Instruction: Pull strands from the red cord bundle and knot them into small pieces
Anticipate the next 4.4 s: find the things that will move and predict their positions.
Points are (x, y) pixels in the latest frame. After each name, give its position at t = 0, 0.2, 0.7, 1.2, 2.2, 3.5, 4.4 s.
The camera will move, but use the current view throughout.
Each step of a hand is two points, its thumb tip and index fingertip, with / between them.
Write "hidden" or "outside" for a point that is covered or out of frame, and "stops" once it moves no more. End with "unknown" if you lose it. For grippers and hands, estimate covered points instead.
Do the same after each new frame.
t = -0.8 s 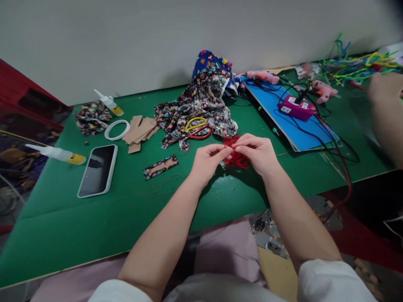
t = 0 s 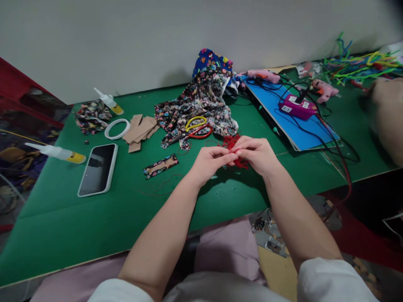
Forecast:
small bunch of red cord strands: hidden hidden hidden hidden (262, 109) (249, 111) (232, 135)
left hand: (239, 155)/(235, 161) (238, 154)/(235, 160) (235, 152)/(233, 158) (239, 152)/(235, 156) (232, 153)/(232, 156) (237, 142)/(239, 136) (234, 106)/(251, 108)
right hand: (234, 153)/(234, 149) (234, 153)/(234, 150) (233, 151)/(234, 152) (242, 138)/(241, 140) (275, 72)/(272, 81) (265, 60)/(268, 69) (242, 106)/(242, 114)

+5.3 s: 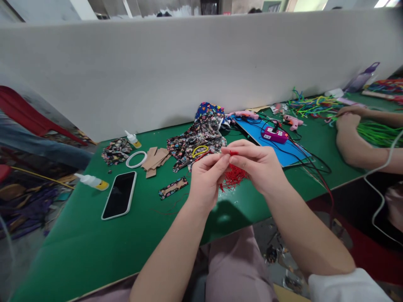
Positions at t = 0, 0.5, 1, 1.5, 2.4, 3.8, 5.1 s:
small bunch of red cord strands: (229, 158) (233, 157) (228, 148) (195, 160) (158, 183) (143, 207) (153, 213)
left hand: (233, 156)/(232, 161) (235, 160)/(238, 163) (228, 169)/(230, 169) (194, 172)/(195, 161) (153, 194)/(163, 190) (139, 205)/(145, 205) (144, 206)/(149, 202)
right hand: (228, 159)/(226, 149) (232, 150)/(234, 149) (227, 122)/(229, 127) (189, 144)/(190, 146) (161, 170)/(166, 170) (153, 192)/(161, 190) (159, 209)/(163, 210)

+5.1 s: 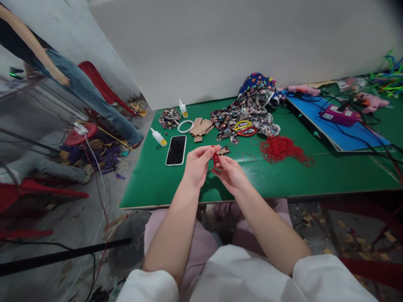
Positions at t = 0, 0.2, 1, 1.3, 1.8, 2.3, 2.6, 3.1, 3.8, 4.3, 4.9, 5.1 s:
small bunch of red cord strands: (216, 158) (216, 156) (220, 160) (220, 161) (222, 163) (223, 163) (224, 164) (224, 166) (223, 164) (223, 165) (224, 158) (225, 160)
left hand: (215, 148)/(215, 148) (218, 147)/(218, 147) (220, 151)/(220, 153) (220, 154)/(220, 157) (225, 161)/(224, 160) (221, 158)/(222, 159) (226, 159)/(222, 160) (224, 154)/(221, 156) (229, 156)/(228, 157) (227, 162)/(227, 165) (226, 153)/(226, 159) (227, 151)/(229, 156)
right hand: (220, 157)/(219, 161) (226, 154)/(224, 154) (222, 161)/(218, 166) (222, 163)/(217, 167) (225, 167)/(222, 174) (226, 166)/(222, 173) (226, 167)/(224, 174) (226, 169)/(221, 172) (231, 158)/(223, 158) (226, 163)/(223, 157) (229, 158)/(227, 156) (227, 158)/(225, 159)

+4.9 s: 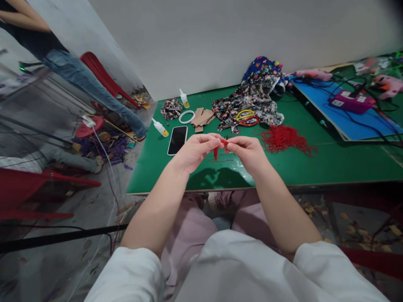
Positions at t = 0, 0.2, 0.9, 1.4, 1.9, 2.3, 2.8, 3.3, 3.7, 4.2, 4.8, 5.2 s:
small bunch of red cord strands: (220, 146) (221, 148) (222, 148) (222, 144) (212, 144) (221, 142) (219, 145) (231, 159) (243, 160) (247, 165) (246, 164) (254, 166)
left hand: (222, 140)/(223, 147) (222, 138)/(225, 143) (225, 136)/(224, 137) (223, 138)/(223, 139) (214, 136)/(212, 133) (223, 137)/(221, 134) (222, 140)/(219, 138) (237, 160)/(233, 161) (244, 164)/(239, 167) (248, 169)/(242, 172) (250, 166)/(246, 170) (247, 174)/(248, 180)
right hand: (225, 145)/(224, 144) (224, 145)/(222, 147) (230, 142)/(221, 145) (223, 146)/(218, 153) (218, 159)/(219, 167) (216, 149)/(214, 142) (219, 152)/(215, 153) (237, 155)/(231, 146) (244, 164)/(237, 158) (249, 164)/(246, 165) (248, 169)/(242, 176) (249, 167)/(243, 166)

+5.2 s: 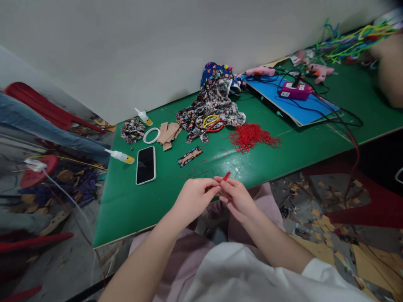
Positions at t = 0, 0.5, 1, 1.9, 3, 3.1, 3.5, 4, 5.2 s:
small bunch of red cord strands: (225, 178) (225, 181) (228, 181) (266, 159) (268, 158) (265, 156) (261, 154) (257, 153) (254, 146)
single thin red cord strand: hidden hidden hidden hidden (241, 146) (243, 143) (247, 142) (255, 142) hidden
left hand: (220, 188)/(223, 193) (217, 193)/(218, 200) (220, 190)/(220, 196) (247, 156)/(240, 156) (246, 133)/(242, 137) (249, 130)/(243, 134) (252, 132)/(246, 136) (254, 140)/(249, 145) (257, 150)/(264, 145)
right hand: (219, 181)/(215, 180) (225, 179)/(224, 177) (235, 177)/(233, 175) (279, 160)/(272, 159) (272, 154)/(268, 156) (270, 152)/(266, 154) (265, 150)/(263, 150) (262, 148)/(258, 149) (261, 145)/(257, 148)

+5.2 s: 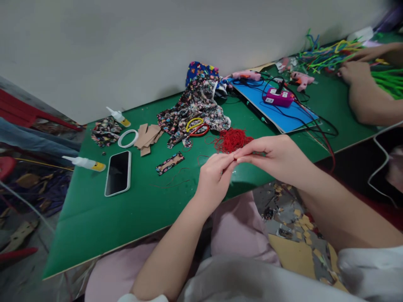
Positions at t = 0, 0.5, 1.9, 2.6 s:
small bunch of red cord strands: (234, 159) (226, 166) (233, 157) (230, 159)
left hand: (236, 163)/(244, 157) (231, 157)/(234, 158) (234, 162)/(237, 164) (231, 164)/(234, 163)
right hand: (240, 158)/(235, 161) (252, 142)/(249, 134) (231, 161)/(231, 158) (248, 145)/(245, 143)

